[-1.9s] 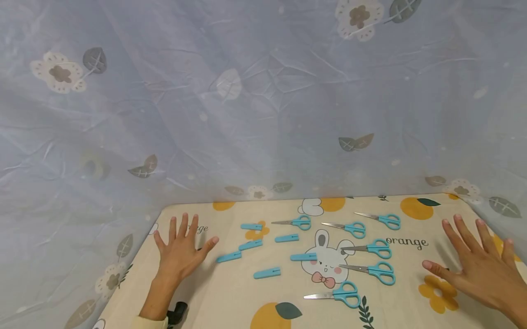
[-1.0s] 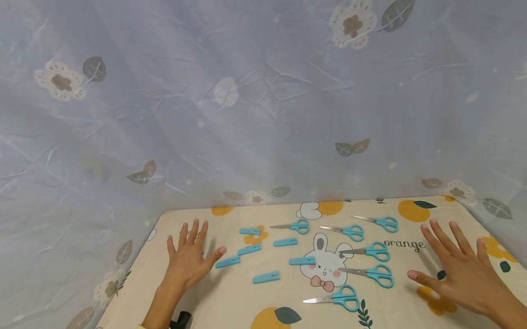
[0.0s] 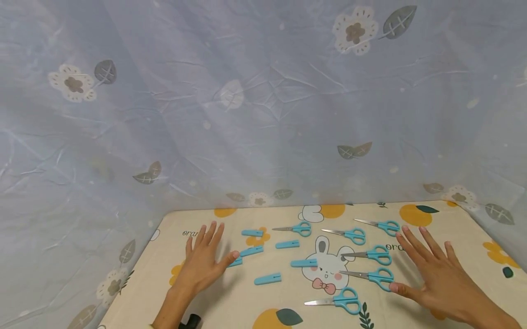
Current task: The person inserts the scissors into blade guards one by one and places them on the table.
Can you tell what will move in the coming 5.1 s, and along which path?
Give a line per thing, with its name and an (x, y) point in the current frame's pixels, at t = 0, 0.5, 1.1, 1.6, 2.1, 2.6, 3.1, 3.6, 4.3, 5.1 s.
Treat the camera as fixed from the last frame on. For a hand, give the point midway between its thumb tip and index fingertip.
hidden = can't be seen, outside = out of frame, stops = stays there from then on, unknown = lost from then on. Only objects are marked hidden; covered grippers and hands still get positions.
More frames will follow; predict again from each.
left hand: (229, 236) (238, 239) (247, 244) (253, 247) (258, 250) (262, 253) (266, 259) (270, 266) (274, 273) (272, 283)
right hand: (390, 256) (380, 262) (367, 268) (359, 272) (352, 275) (345, 283) (340, 292) (338, 298) (340, 306) (340, 308)

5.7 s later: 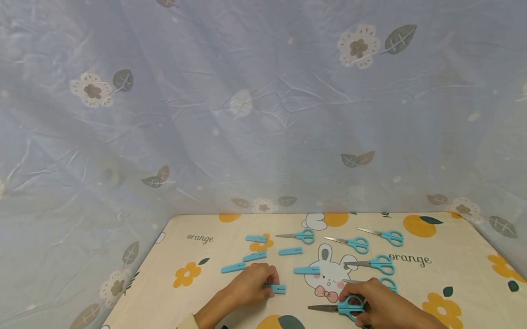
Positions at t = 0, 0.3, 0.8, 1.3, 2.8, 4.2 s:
blue-handled scissors: (340, 308) (341, 309) (343, 305) (344, 301) (345, 292) (339, 295)
blue blade guard: (275, 289) (275, 289) (275, 290) (276, 291) (289, 286) (299, 292)
left hand: (275, 290) (275, 290) (273, 290) (274, 289) (286, 284) (295, 289)
right hand: (345, 313) (346, 313) (347, 305) (349, 297) (349, 285) (341, 288)

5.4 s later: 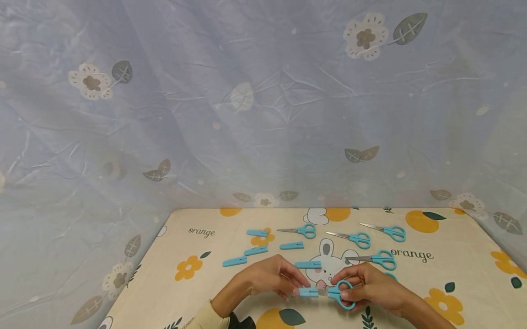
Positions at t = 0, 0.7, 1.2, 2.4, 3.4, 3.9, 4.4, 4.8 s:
right hand: (335, 286) (332, 286) (331, 284) (329, 289) (326, 289) stops

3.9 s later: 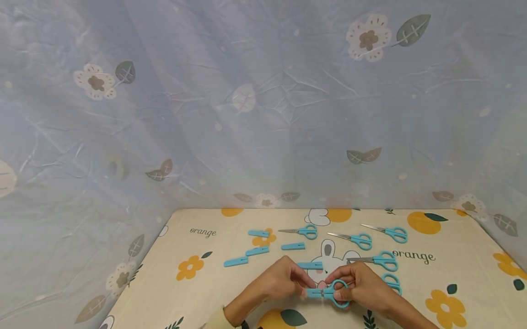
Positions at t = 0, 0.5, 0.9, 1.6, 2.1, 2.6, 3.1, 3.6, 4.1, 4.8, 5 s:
blue-handled scissors: (325, 293) (325, 294) (324, 296) (323, 296) (322, 298) (321, 299) (320, 298) (319, 299) (316, 298) (310, 293) (309, 292)
blue blade guard: (310, 293) (311, 293) (311, 296) (310, 296) (312, 298) (311, 298) (310, 297) (309, 298) (305, 296) (299, 292) (297, 291)
left hand: (308, 290) (309, 291) (309, 294) (310, 294) (311, 296) (310, 294) (310, 295) (309, 295) (305, 293) (297, 290) (296, 287)

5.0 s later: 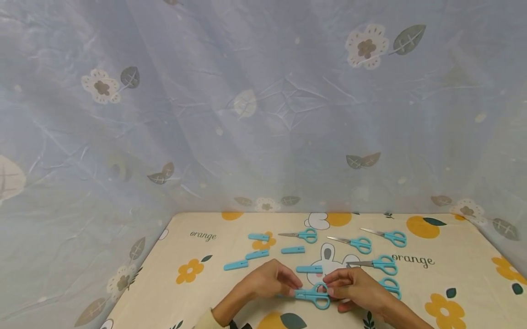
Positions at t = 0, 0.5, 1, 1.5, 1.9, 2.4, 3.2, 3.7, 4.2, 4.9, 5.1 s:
left hand: (296, 290) (295, 289) (291, 290) (286, 291) (283, 289) (279, 284) (270, 282) (263, 281) (254, 277) (242, 262) (239, 258)
right hand: (324, 286) (325, 284) (330, 286) (341, 288) (345, 287) (349, 286) (356, 287) (372, 282) (382, 280) stops

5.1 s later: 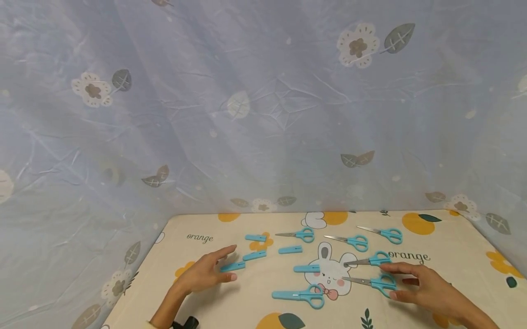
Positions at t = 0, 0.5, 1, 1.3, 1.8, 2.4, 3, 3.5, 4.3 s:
blue blade guard: (233, 267) (233, 267) (234, 268) (236, 269) (237, 275) stops
left hand: (236, 260) (237, 261) (238, 267) (237, 270) (236, 275) (235, 276) (237, 275) stops

